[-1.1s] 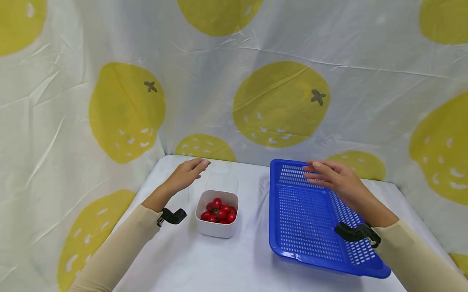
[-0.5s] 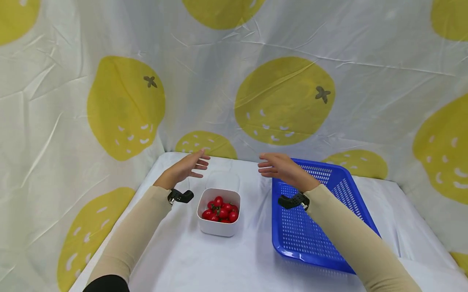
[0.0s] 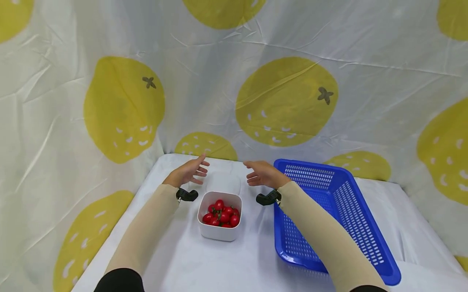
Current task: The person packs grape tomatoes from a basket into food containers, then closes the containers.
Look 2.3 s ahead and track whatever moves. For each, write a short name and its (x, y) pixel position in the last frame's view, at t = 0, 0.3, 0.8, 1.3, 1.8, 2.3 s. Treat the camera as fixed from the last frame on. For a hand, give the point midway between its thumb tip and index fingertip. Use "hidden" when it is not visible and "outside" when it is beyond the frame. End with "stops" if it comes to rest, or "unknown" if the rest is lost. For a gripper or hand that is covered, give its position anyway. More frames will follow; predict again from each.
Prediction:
translucent square plastic lid: (224, 182) (224, 182) (224, 182) (224, 182) (225, 179) (225, 171)
right hand: (250, 166) (246, 170) (243, 174) (243, 174) (246, 170) (247, 162)

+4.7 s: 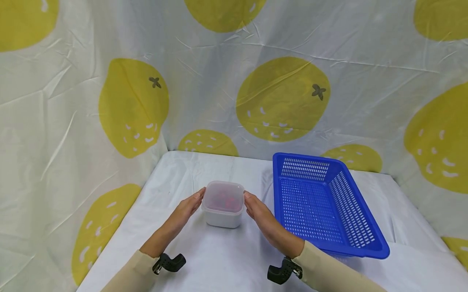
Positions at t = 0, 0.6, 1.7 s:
right hand: (249, 193) (241, 195) (239, 199)

